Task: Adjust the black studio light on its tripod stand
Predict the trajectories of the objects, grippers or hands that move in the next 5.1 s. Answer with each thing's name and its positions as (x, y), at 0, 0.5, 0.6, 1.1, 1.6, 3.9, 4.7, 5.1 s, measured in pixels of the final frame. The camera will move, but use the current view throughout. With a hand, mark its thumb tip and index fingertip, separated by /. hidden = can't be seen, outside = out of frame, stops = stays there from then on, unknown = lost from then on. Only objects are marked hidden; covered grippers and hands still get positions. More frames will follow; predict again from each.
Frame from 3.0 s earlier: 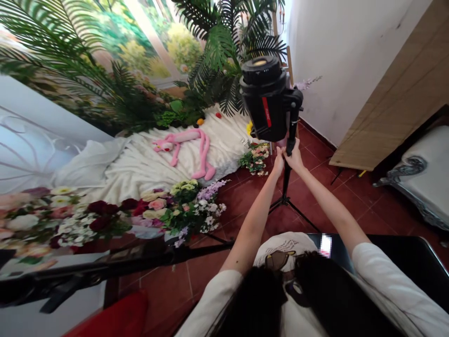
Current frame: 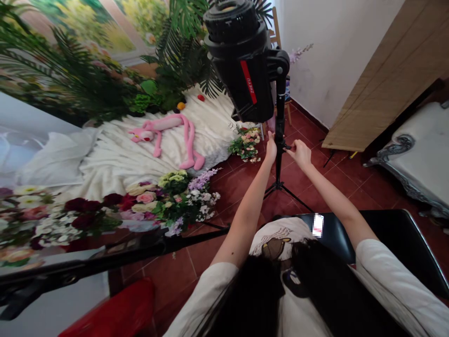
black studio light with bowl reflector on tripod stand: (91, 265) (91, 265) (91, 265) (91, 265) (91, 265) outside outside outside
right hand: (284, 146)/(290, 149) (283, 146)/(292, 151) (283, 145)/(290, 151) (273, 158)/(278, 164) (227, 189)/(229, 192) (154, 235)/(164, 232) (42, 302)/(4, 276) (75, 287)/(60, 263)

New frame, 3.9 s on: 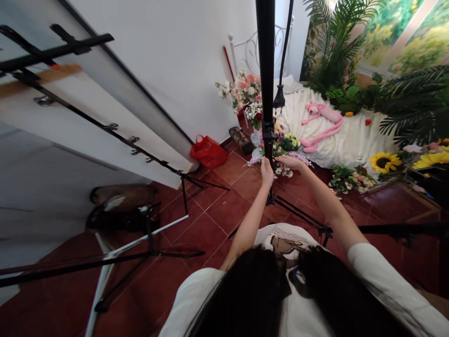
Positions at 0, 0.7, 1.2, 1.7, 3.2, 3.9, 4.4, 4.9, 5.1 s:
black studio light with bowl reflector on tripod stand: (267, 84) (267, 78) (270, 78) (268, 82) (269, 84) (269, 82) (269, 86) (281, 141) (281, 141)
left hand: (265, 156)/(272, 161) (265, 156)/(271, 156) (259, 161)/(272, 162) (266, 167)/(266, 161) (270, 166)/(268, 160) (270, 167)/(268, 161) (272, 170)/(268, 164) (332, 199)/(332, 201) (371, 219)/(372, 220)
right hand: (273, 159)/(275, 163) (257, 139)/(264, 121) (258, 145)/(265, 132) (265, 163)/(266, 153) (273, 156)/(276, 156) (281, 156)/(278, 159) (288, 163)/(285, 163) (345, 198)/(345, 199) (381, 228)/(385, 233)

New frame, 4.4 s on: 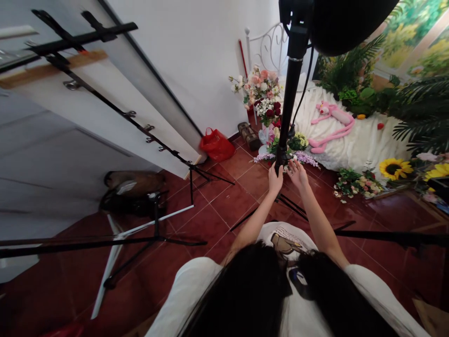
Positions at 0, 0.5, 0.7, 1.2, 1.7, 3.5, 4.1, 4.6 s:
black studio light with bowl reflector on tripod stand: (292, 82) (301, 141) stops
left hand: (281, 167)/(277, 161) (340, 202)/(339, 203) (380, 225)/(380, 226) (423, 247)/(422, 237) (423, 248)/(422, 238) (447, 238)/(431, 245) (442, 237)/(430, 244) (441, 238)/(429, 244)
right hand: (297, 162)/(294, 162) (353, 201)/(353, 203) (389, 235)/(393, 240) (419, 254)/(423, 263) (408, 251)/(411, 257) unknown

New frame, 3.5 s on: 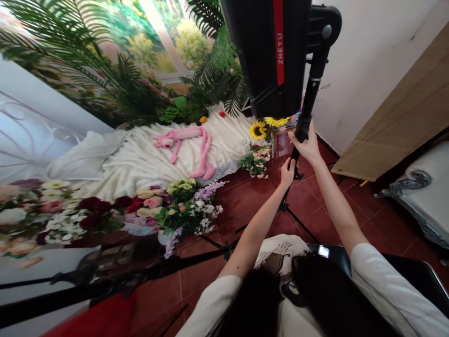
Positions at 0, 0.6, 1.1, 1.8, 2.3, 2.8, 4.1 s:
black studio light with red stripe on tripod stand: (274, 54) (272, 60) (270, 61) (268, 61) (268, 63) (270, 61) hidden
black studio light with bowl reflector on tripod stand: (77, 295) (77, 295) (77, 295) (77, 295) (77, 295) (77, 295) outside
left hand: (293, 159)/(297, 165) (293, 159)/(297, 164) (293, 160)/(297, 165) (294, 160)/(296, 165) (294, 160)/(297, 166) (278, 186)/(281, 184) (167, 262)/(158, 266)

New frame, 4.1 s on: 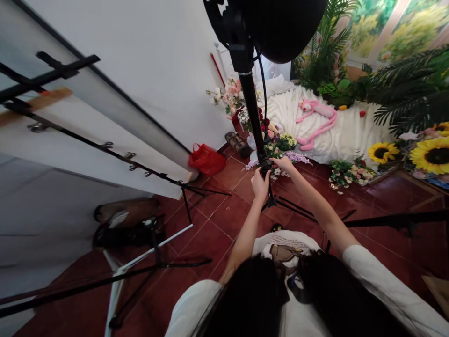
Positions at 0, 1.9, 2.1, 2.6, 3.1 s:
black studio light with bowl reflector on tripod stand: (250, 94) (249, 91) (249, 90) (246, 81) (238, 72)
left hand: (270, 171)/(264, 168) (270, 171)/(263, 168) (268, 173)/(264, 169) (267, 173)/(265, 170) (265, 161)/(270, 160)
right hand: (269, 158)/(273, 162) (283, 168)/(275, 165) (264, 170)/(268, 152) (252, 150)/(255, 153) (244, 133)/(248, 137)

